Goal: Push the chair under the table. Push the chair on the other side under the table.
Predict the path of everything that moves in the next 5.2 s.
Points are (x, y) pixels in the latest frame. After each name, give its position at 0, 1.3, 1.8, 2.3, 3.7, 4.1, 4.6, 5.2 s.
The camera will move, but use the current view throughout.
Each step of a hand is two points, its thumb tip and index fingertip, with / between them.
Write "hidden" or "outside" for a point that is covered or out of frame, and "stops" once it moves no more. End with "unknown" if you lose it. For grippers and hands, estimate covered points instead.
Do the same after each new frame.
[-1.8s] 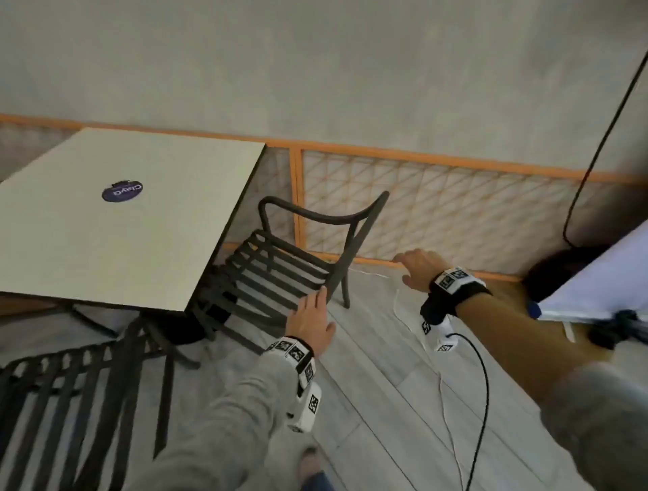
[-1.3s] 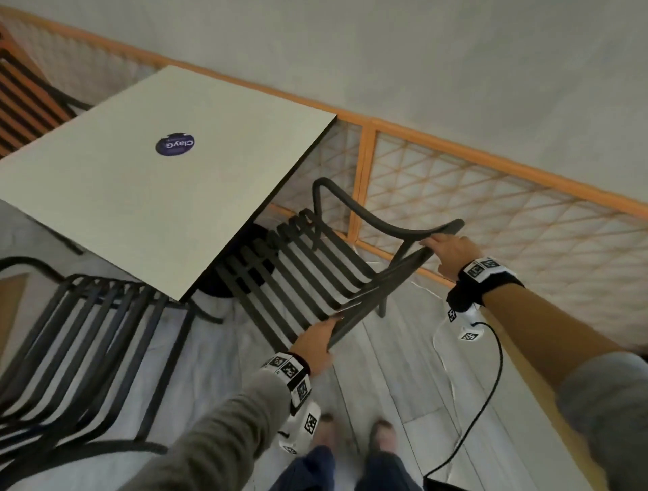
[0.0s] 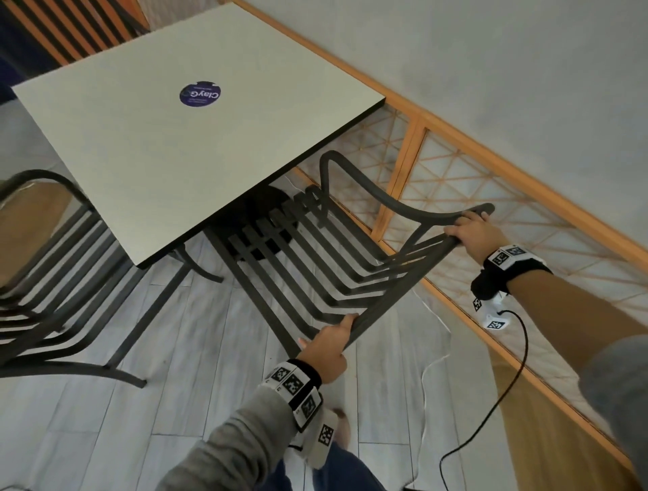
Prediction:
dark slatted armchair: (339, 273) (314, 221) (295, 247) stops
dark slatted armchair: (61, 294) (61, 294) (61, 294) (61, 294) (61, 294) (24, 286) (37, 292) (28, 296)
left hand: (335, 355)/(359, 313) (310, 279)/(326, 253) (244, 313)/(250, 286) unknown
right hand: (459, 239)/(448, 237) (413, 184)/(403, 180) (321, 202)/(308, 202) unknown

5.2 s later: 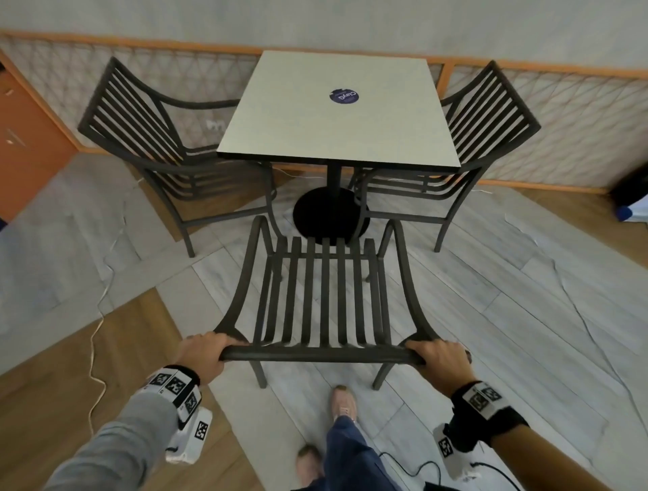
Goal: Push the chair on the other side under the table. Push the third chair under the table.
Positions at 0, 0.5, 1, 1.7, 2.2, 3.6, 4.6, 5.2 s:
dark slatted armchair: (324, 309) (324, 277) (327, 255) (327, 248) (193, 128) stops
dark slatted armchair: (170, 152) (170, 152) (170, 152) (170, 152) (170, 152) (170, 152) (171, 135) (197, 131)
left hand: (221, 351)/(247, 339) (231, 305)/(246, 298) (243, 271)/(252, 268) (249, 261)/(259, 259) unknown
right hand: (415, 372)/(411, 364) (404, 308)/(401, 310) (400, 276)/(397, 278) (386, 271)/(384, 264) unknown

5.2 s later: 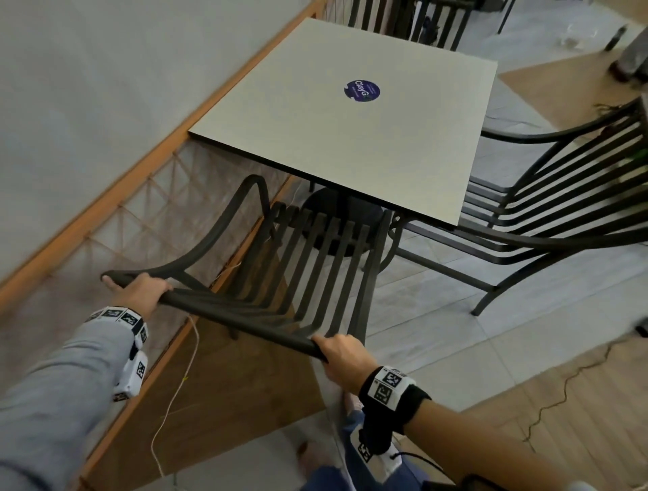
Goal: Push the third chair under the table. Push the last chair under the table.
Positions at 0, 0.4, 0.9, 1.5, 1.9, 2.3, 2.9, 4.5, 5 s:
dark slatted armchair: (283, 283) (287, 256) (285, 242) (292, 246) (294, 258) (292, 258) (299, 252) (322, 251) (322, 251)
left hand: (161, 298)/(169, 306) (172, 262)/(183, 268) (174, 241)/(181, 243) (249, 258)/(221, 240) (288, 272)/(233, 260) (288, 271)/(235, 258) (294, 269)/(241, 252) unknown
right hand: (319, 352)/(311, 345) (321, 309)/(314, 303) (310, 295)/(305, 290) (324, 285)/(318, 283) (377, 271)/(351, 261) (374, 262)/(354, 261) (375, 264)/(358, 259) unknown

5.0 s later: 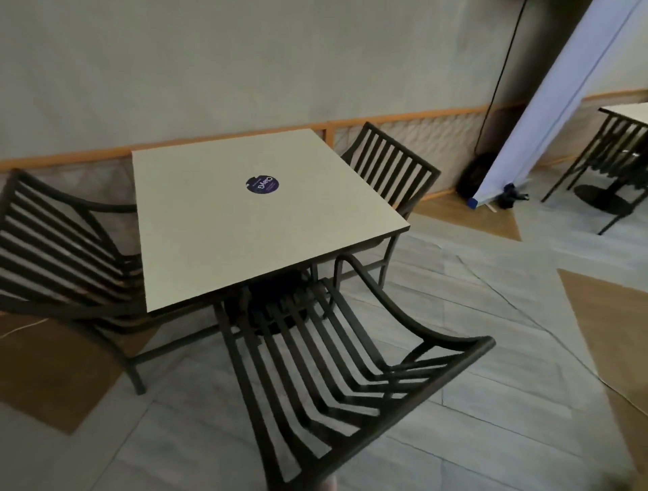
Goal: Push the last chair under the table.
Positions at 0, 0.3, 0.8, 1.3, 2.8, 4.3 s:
dark slatted armchair: (329, 380) (329, 380) (326, 394) (325, 405) (297, 372) (297, 372)

